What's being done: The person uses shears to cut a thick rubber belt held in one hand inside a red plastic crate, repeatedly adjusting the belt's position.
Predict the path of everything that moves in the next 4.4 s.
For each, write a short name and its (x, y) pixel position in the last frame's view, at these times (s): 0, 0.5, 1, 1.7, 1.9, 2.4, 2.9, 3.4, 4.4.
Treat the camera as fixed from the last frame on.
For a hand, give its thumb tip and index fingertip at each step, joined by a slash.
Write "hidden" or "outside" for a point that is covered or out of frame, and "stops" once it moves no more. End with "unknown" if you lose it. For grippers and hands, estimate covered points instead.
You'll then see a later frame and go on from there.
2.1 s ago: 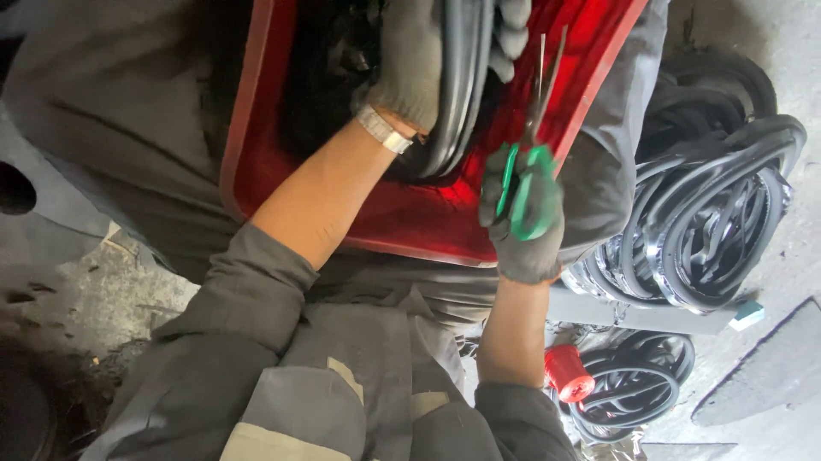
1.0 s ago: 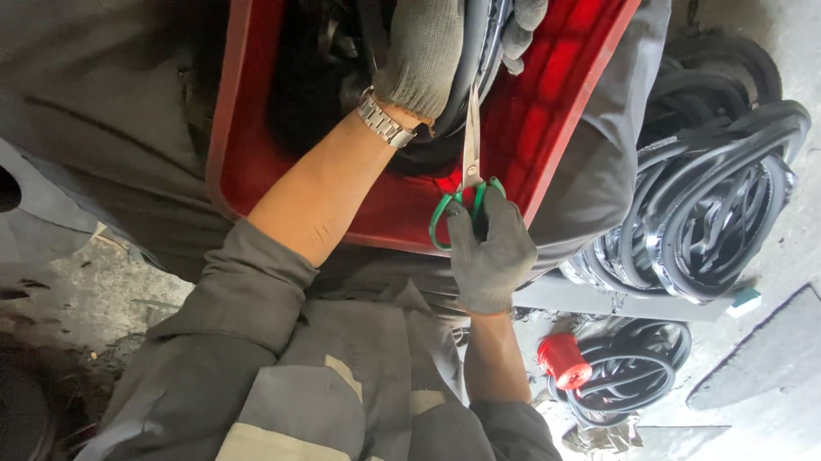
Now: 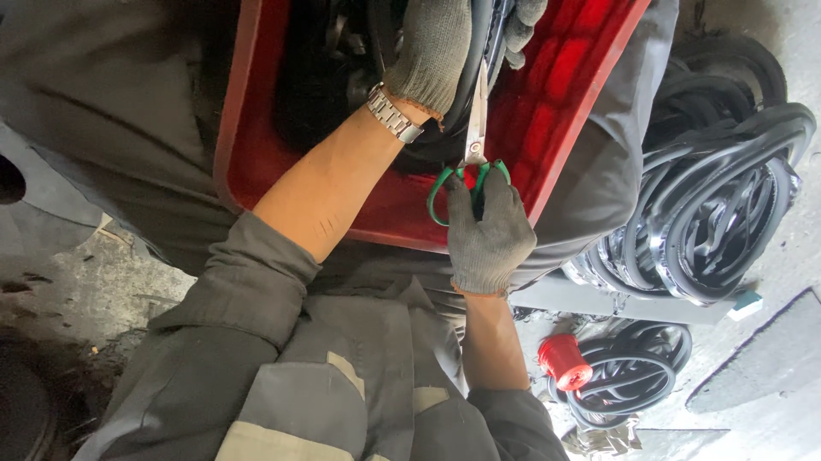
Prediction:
green-handled shears: (476, 149) (489, 132) (502, 119) (572, 127) (530, 163) (485, 167) (485, 164) (490, 163) (488, 151)
black rubber belt loop: (477, 54) (488, 56) (496, 53) (515, 55) (507, 53) (472, 56) stops
left hand: outside/(504, 4) outside/(507, 13) outside/(537, 27) outside/(561, 27) outside/(552, 10) outside outside/(505, 5) outside/(511, 4) outside/(511, 1)
right hand: (451, 177)/(483, 170) (465, 168)/(494, 160) (480, 157)/(504, 154) (562, 162)/(557, 145) (522, 198)/(530, 176) (471, 205)/(507, 180) (468, 199)/(503, 182) (477, 193)/(510, 174) (475, 180)/(506, 165)

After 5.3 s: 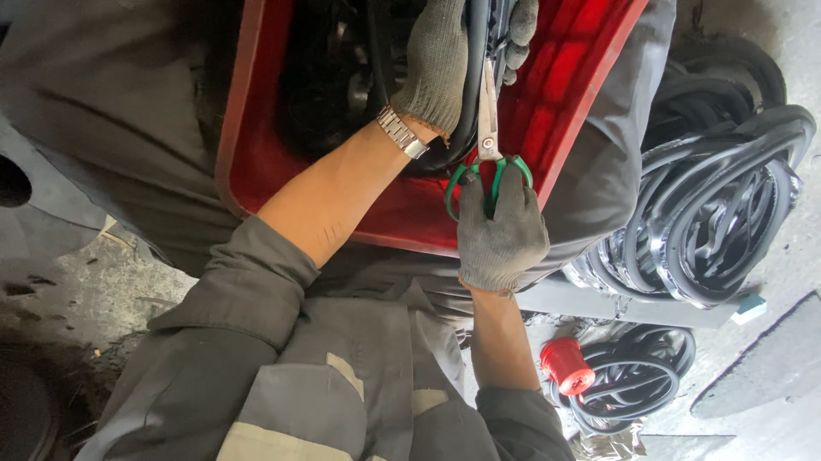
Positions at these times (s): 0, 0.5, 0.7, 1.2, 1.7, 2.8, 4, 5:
green-handled shears: (488, 143) (500, 123) (503, 116) (537, 85) (568, 124) (579, 114) (528, 110) (495, 121)
black rubber belt loop: (476, 61) (484, 64) (485, 63) (504, 65) (510, 65) (510, 59) (430, 58) (505, 58)
left hand: outside/(516, 10) outside/(519, 23) outside/(518, 23) outside/(544, 20) outside/(562, 14) outside/(564, 6) (413, 41)/(454, 16) outside
right hand: (471, 174)/(505, 161) (483, 159)/(516, 145) (486, 154)/(519, 139) (536, 125)/(552, 111) (550, 153)/(547, 135) (559, 139)/(540, 125) (472, 142)/(494, 131) (490, 152)/(504, 126)

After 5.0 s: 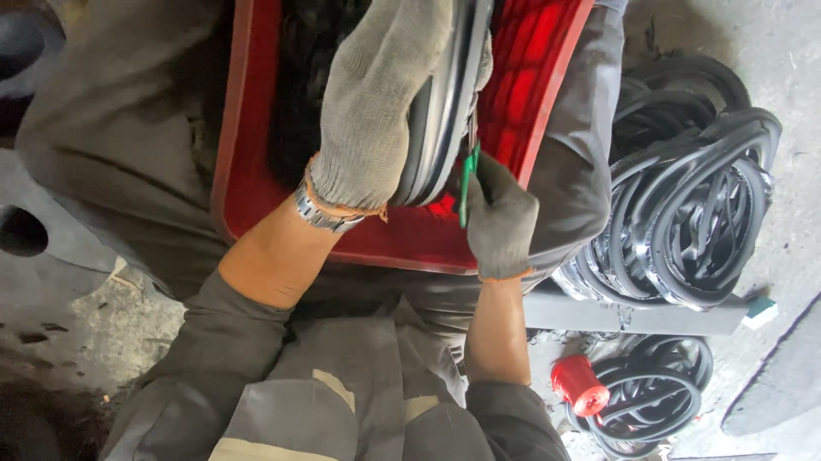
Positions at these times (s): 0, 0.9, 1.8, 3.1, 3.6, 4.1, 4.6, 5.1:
green-handled shears: (472, 143) (430, 168) (443, 133) (495, 172) (447, 166) (428, 158) (422, 142) (489, 77)
black rubber belt loop: (446, 90) (425, 78) (438, 73) (472, 95) (446, 74) (426, 71) (419, 73) (457, 87)
left hand: (424, 12)/(463, 27) outside/(431, 12) (436, 37)/outside (473, 25)/outside (445, 4)/outside (422, 0)/(425, 7) (418, 1)/outside (454, 42)/outside
right hand: (469, 172)/(482, 147) (418, 199)/(439, 180) (428, 166)/(446, 148) (484, 201)/(468, 191) (440, 197)/(455, 175) (416, 189)/(438, 170) (410, 174)/(430, 156) (483, 115)/(474, 114)

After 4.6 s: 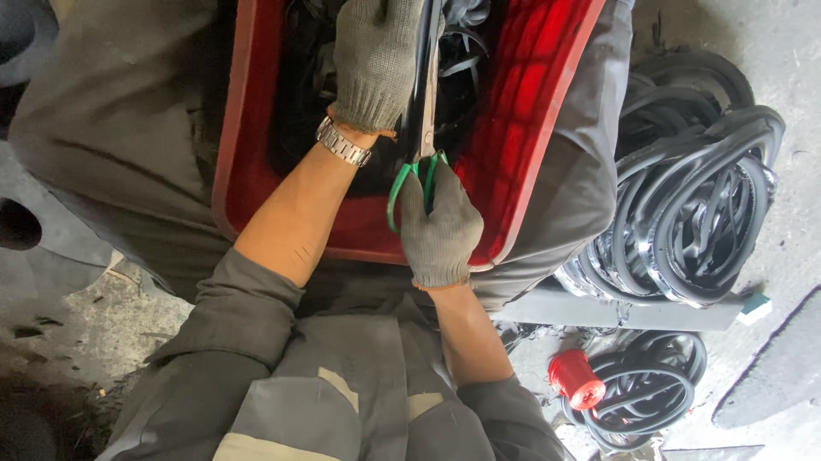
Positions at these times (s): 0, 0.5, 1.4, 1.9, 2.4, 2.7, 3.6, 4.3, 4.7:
green-handled shears: (426, 141) (493, 74) (440, 182) (430, 175) (426, 147) (444, 120) (481, 128) (450, 174) (419, 163)
black rubber belt loop: (422, 70) (462, 85) (434, 88) (420, 93) (412, 89) (425, 89) hidden (447, 80) (405, 73)
left hand: outside (459, 40)/outside (427, 16)/(435, 1) (415, 15)/outside outside/(400, 24) (428, 11)/outside unknown
right hand: (413, 173)/(434, 155) (487, 113)/(478, 112) (434, 216)/(445, 195) (417, 209)/(436, 189) (417, 185)/(431, 168) (436, 158)/(446, 147) (480, 158)/(460, 155) (448, 204)/(446, 186) (409, 197)/(427, 177)

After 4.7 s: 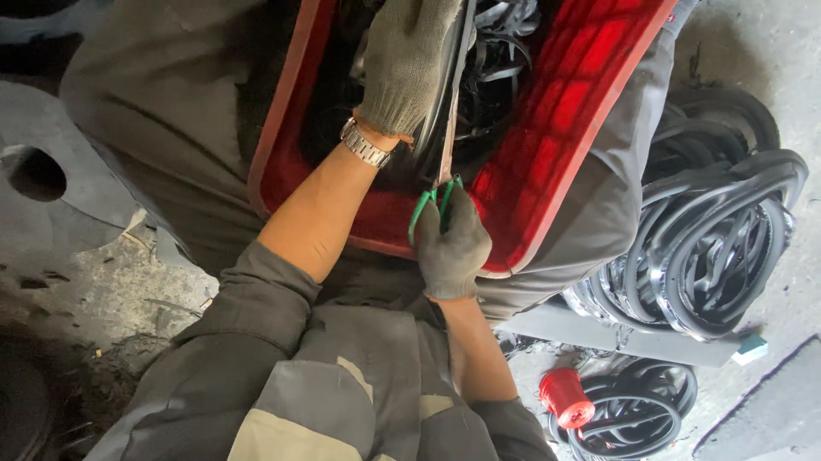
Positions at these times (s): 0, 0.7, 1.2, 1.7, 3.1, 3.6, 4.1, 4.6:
green-handled shears: (445, 166) (481, 125) (496, 160) (484, 159) (454, 138) (508, 66) (507, 136) (499, 202)
black rubber belt loop: (446, 77) (477, 84) (522, 55) (480, 96) (454, 85) (476, 98) (490, 111) (571, 115)
left hand: outside/(456, 11) (481, 41)/outside (524, 83)/(508, 2) (487, 50)/outside (466, 42)/(454, 4) (481, 49)/(477, 2) (487, 27)/outside (578, 54)/(573, 19)
right hand: (432, 199)/(451, 181) (466, 159)/(480, 147) (496, 163)/(493, 153) (478, 186)/(476, 173) (445, 167)/(452, 157) (508, 92)/(507, 92) (511, 153)/(491, 146) (509, 185)/(490, 173)

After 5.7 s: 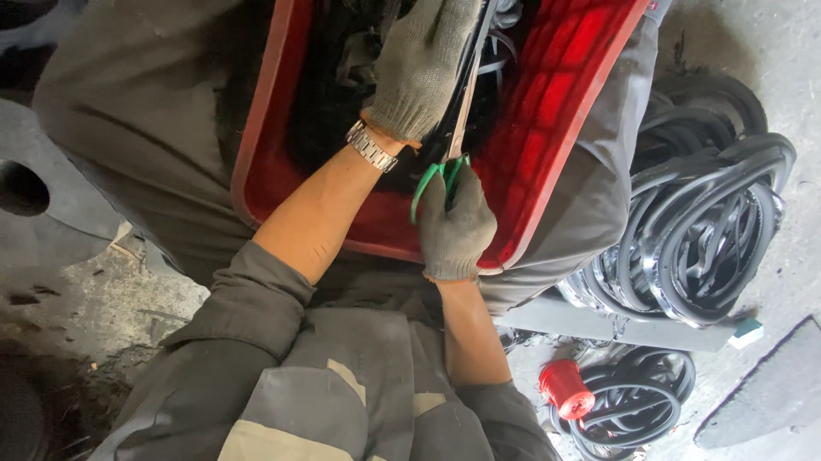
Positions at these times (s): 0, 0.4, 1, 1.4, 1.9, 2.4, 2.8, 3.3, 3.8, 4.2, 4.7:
green-handled shears: (455, 145) (468, 112) (509, 57) (539, 14) (483, 138) (471, 175) (455, 168) (477, 125) (518, 56) (536, 74) (563, 149)
black rubber belt loop: (463, 70) (465, 69) (478, 72) (489, 75) (444, 74) (482, 97) (464, 98) (469, 102) (478, 108) (498, 116) (579, 118)
left hand: (463, 19)/(472, 7) (470, 35)/(481, 47) (476, 24)/outside (486, 33)/outside (449, 13)/outside (488, 32)/(491, 3) (474, 31)/outside (479, 43)/outside (490, 57)/(480, 8) (491, 51)/(509, 11) (591, 62)/(581, 8)
right hand: (439, 173)/(457, 163) (452, 145)/(465, 138) (495, 89)/(505, 85) (539, 36)/(527, 42) (481, 166)/(466, 163) (465, 206)/(463, 193) (441, 195)/(458, 182) (462, 155)/(471, 152) (517, 83)/(517, 95) (538, 107)/(519, 107) (552, 182)/(533, 163)

